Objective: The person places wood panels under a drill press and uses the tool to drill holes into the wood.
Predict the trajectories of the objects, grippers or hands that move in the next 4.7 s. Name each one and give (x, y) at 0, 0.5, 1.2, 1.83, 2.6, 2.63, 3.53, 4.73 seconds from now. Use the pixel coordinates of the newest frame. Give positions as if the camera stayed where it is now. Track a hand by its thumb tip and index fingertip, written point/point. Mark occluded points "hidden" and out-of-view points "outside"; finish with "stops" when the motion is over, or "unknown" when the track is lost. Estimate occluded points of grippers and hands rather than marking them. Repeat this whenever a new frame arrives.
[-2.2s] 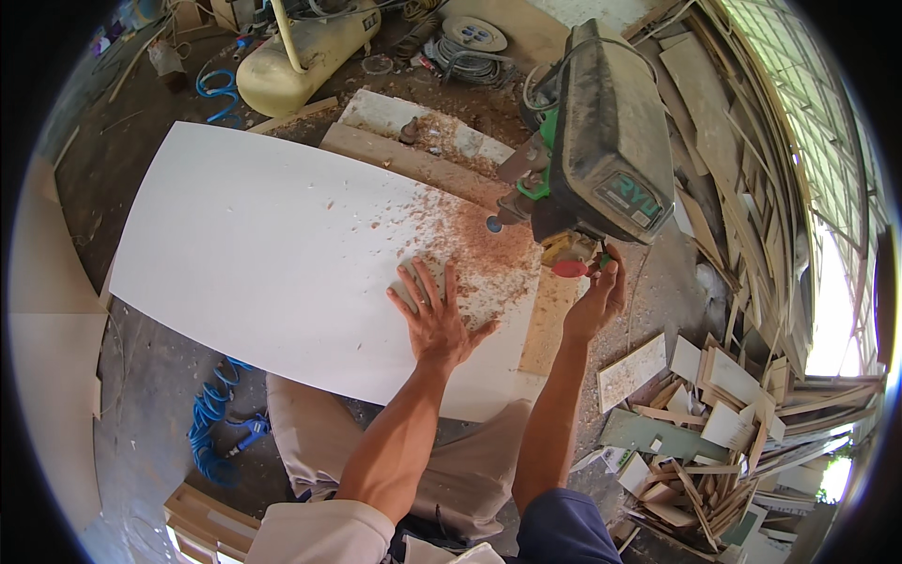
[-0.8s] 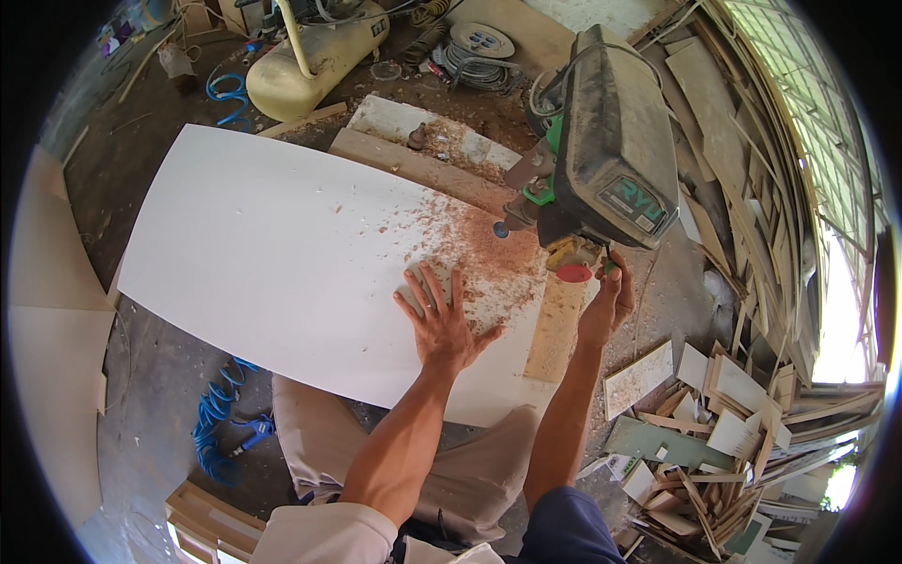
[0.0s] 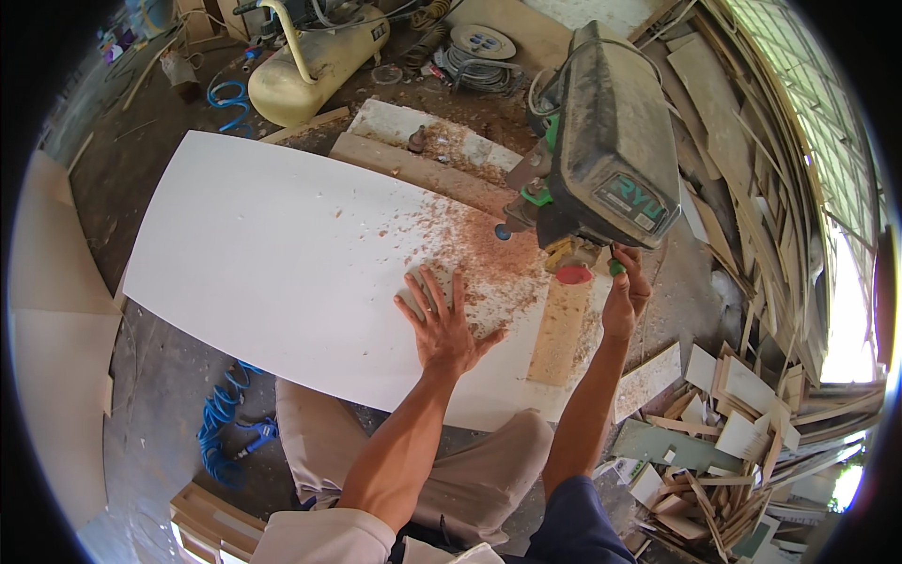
white wood panel: hidden (350, 277) (339, 278) (338, 252) (387, 319) (386, 322) (500, 340) (544, 346)
drill press feed handle with green knobs: (616, 264) (675, 207) (646, 250) stops
right hand: (617, 276)/(614, 254) (675, 168)/(666, 158) (549, 229)/(551, 217) (542, 224)/(549, 210) (570, 230)/(583, 210) (565, 228)/(576, 209) (555, 224)/(559, 206) (558, 232)/(565, 210)

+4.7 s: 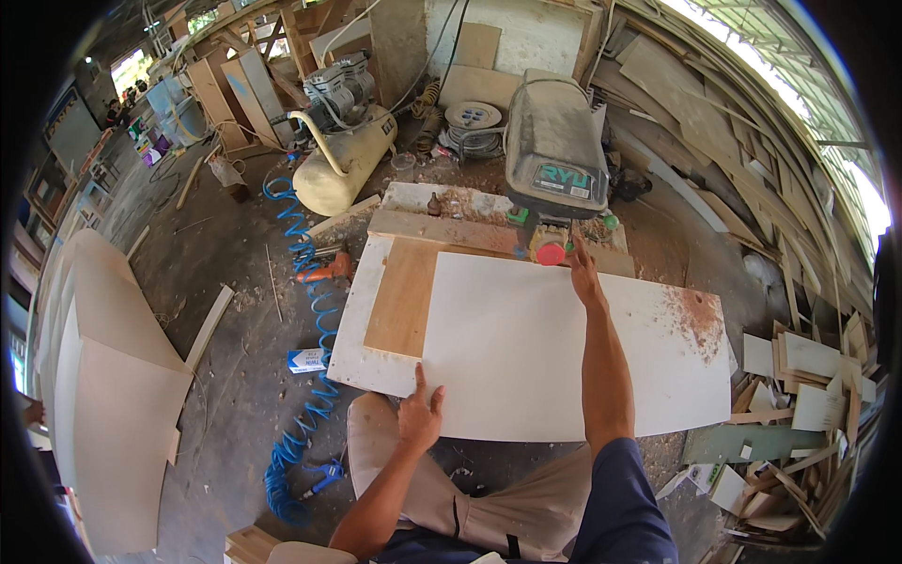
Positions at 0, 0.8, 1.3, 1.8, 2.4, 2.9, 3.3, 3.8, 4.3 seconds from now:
left hand: (444, 388)/(416, 364) (461, 318)/(447, 311) (446, 282)/(433, 245) (483, 302)/(453, 268) (497, 304)/(466, 268) unknown
right hand: (569, 253)/(571, 234) (568, 254)/(573, 242) (572, 259)/(577, 243) (569, 259)/(576, 243) (578, 274)/(582, 258) (577, 280)/(579, 269) stops

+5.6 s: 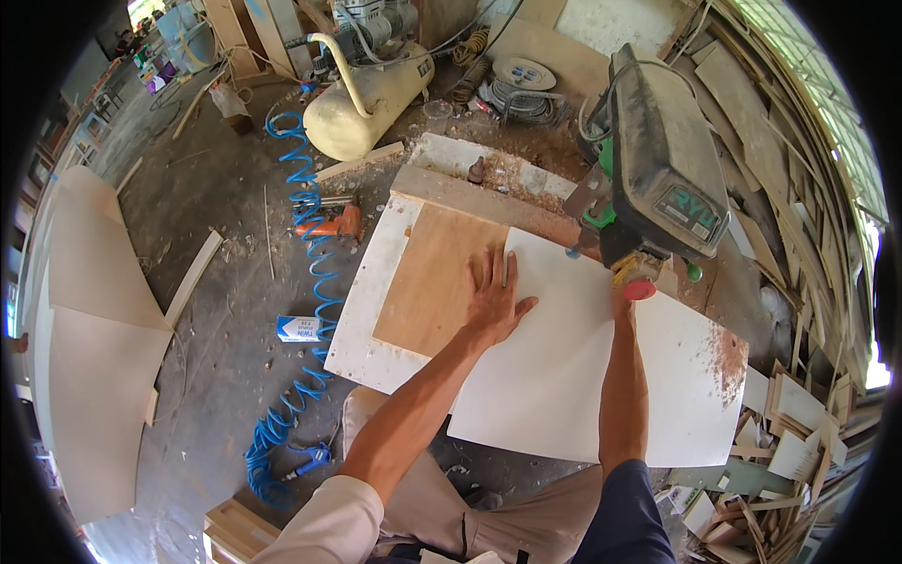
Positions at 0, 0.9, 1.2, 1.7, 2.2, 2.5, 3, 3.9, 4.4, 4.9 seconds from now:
white wood panel: (593, 352) (613, 365) (616, 367) (619, 369) (617, 366) (617, 365) (617, 365) (617, 366) (618, 365) hidden
drill press feed handle with green knobs: (693, 272) (709, 238) (684, 287) (674, 289) (665, 289) (661, 289) hidden hidden hidden hidden
right hand: (611, 275)/(613, 266) (675, 194)/(664, 180) (704, 174)/(693, 157) (716, 194)/(703, 182) (720, 203)/(704, 190) (724, 206)/(710, 194) (724, 215)/(712, 195) (726, 216)/(711, 202) stops

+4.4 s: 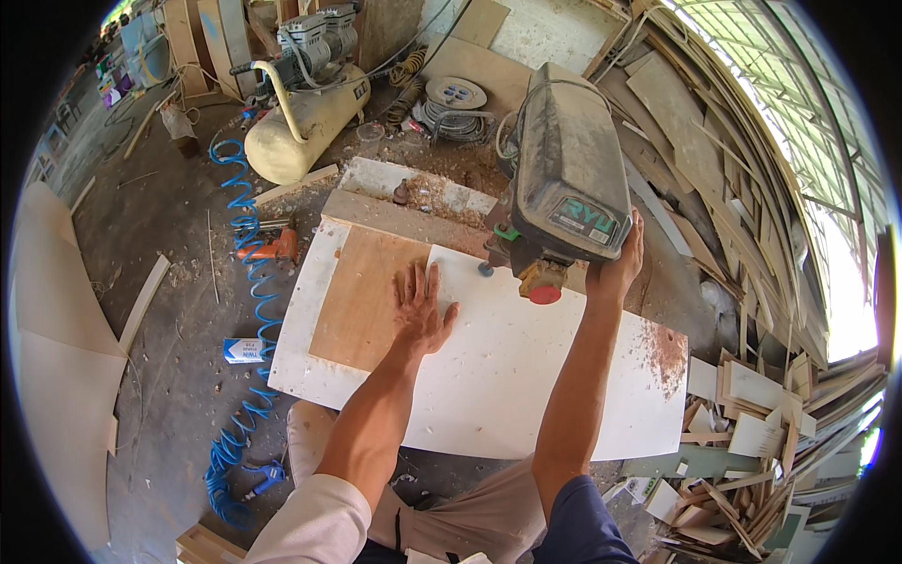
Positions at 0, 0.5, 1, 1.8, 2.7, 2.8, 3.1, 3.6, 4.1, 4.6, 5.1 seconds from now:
right hand: (641, 218)/(625, 206) (641, 220)/(626, 208) (641, 221)/(626, 208) (640, 222)/(626, 210) (639, 223)/(627, 212) (639, 223)/(626, 212) (638, 224)/(627, 212) (639, 224)/(628, 212) (639, 225)/(627, 213) (638, 227)/(627, 214) (630, 196)/(618, 196)

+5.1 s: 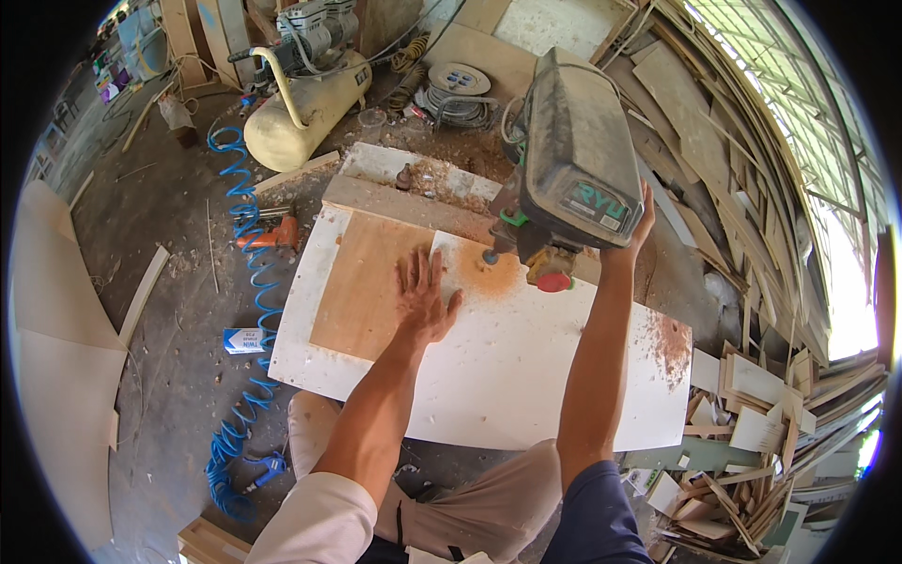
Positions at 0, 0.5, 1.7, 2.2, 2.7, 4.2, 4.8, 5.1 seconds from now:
right hand: (641, 185)/(628, 184) (642, 194)/(627, 188) (646, 211)/(633, 205) (645, 213)/(633, 206) (645, 214)/(633, 207) (644, 219)/(634, 211) stops

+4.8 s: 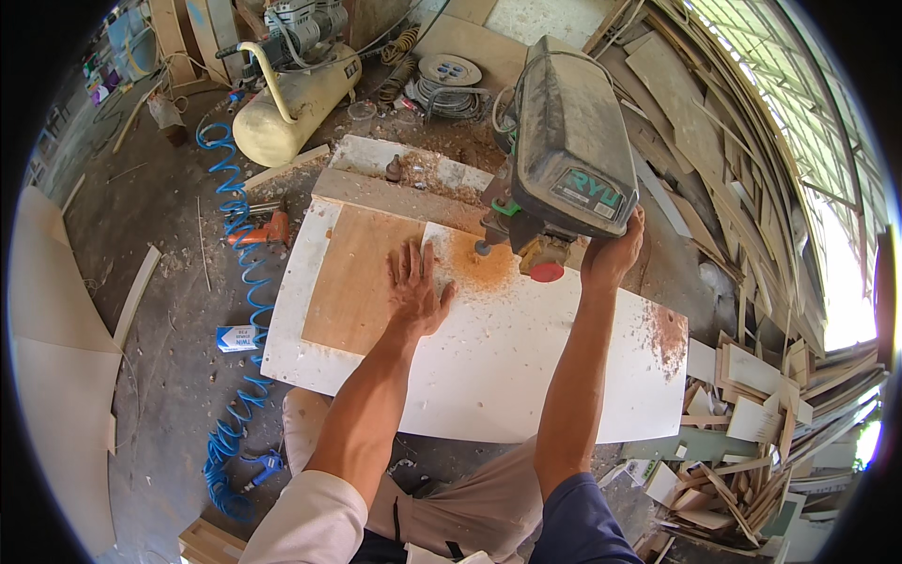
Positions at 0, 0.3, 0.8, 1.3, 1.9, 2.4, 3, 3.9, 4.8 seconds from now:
right hand: (636, 209)/(624, 202) (635, 211)/(623, 203) (634, 212)/(624, 204) (634, 215)/(623, 204) (633, 218)/(623, 208) (633, 219)/(623, 208) (633, 220)/(623, 210) (632, 223)/(623, 214) (630, 228)/(622, 218)

